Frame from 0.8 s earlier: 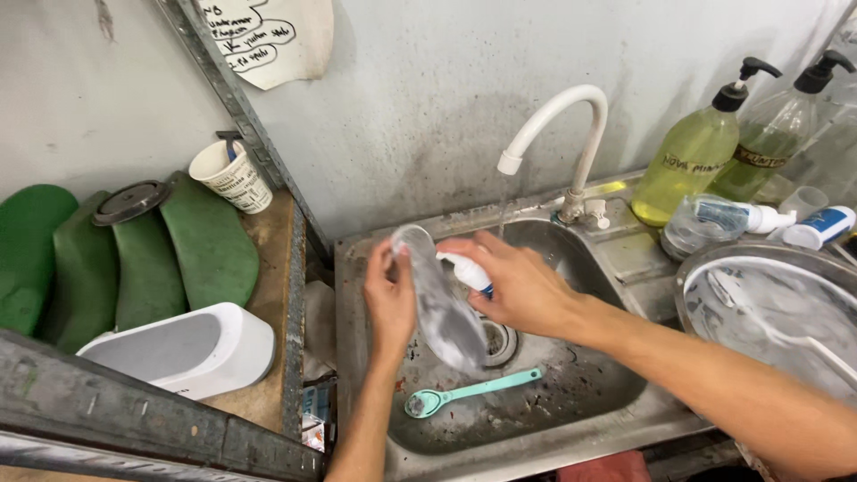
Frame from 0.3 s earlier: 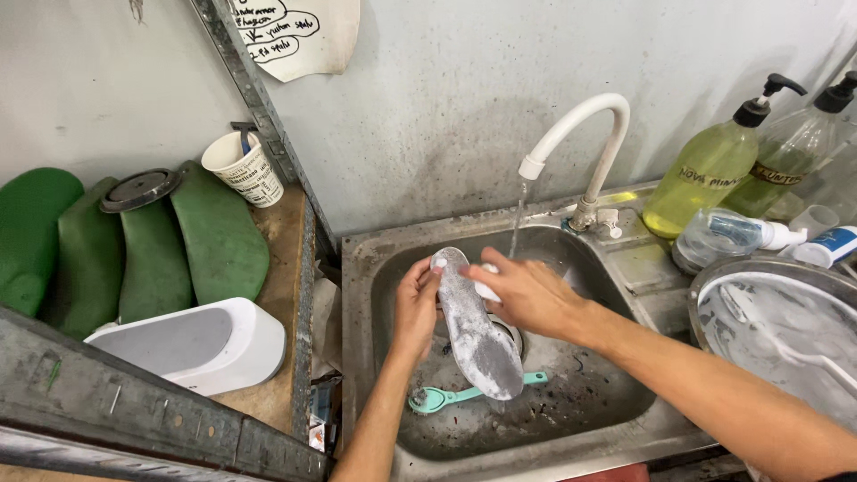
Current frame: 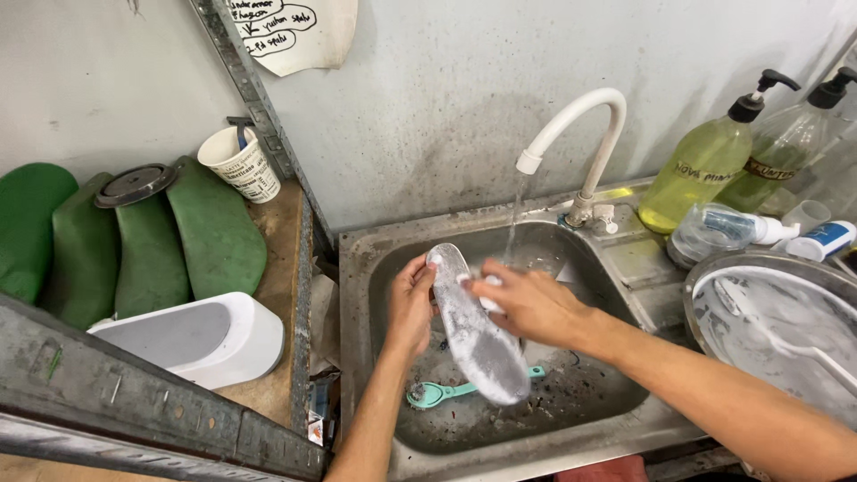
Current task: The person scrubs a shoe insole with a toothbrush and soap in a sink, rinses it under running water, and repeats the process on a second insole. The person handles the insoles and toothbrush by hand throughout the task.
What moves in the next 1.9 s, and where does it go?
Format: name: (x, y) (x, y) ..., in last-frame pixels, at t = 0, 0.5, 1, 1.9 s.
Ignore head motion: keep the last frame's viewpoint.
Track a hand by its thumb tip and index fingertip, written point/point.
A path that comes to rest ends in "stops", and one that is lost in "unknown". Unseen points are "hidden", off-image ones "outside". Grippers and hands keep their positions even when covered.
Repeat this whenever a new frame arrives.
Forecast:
gray soapy shoe insole: (473, 327) (465, 313) (436, 301) (454, 343)
white foam soap pump bottle with blue label: (494, 296) (637, 249) (662, 260) (662, 260)
teal scrub brush: (469, 388) (469, 388) (469, 388) (553, 328)
left hand: (434, 265)/(439, 254) (425, 267)/(424, 253) (398, 266)/(390, 256) (419, 296)/(415, 287)
right hand: (496, 314)/(468, 290) (594, 244)/(615, 196) (625, 225)/(640, 195) (523, 281)/(520, 288)

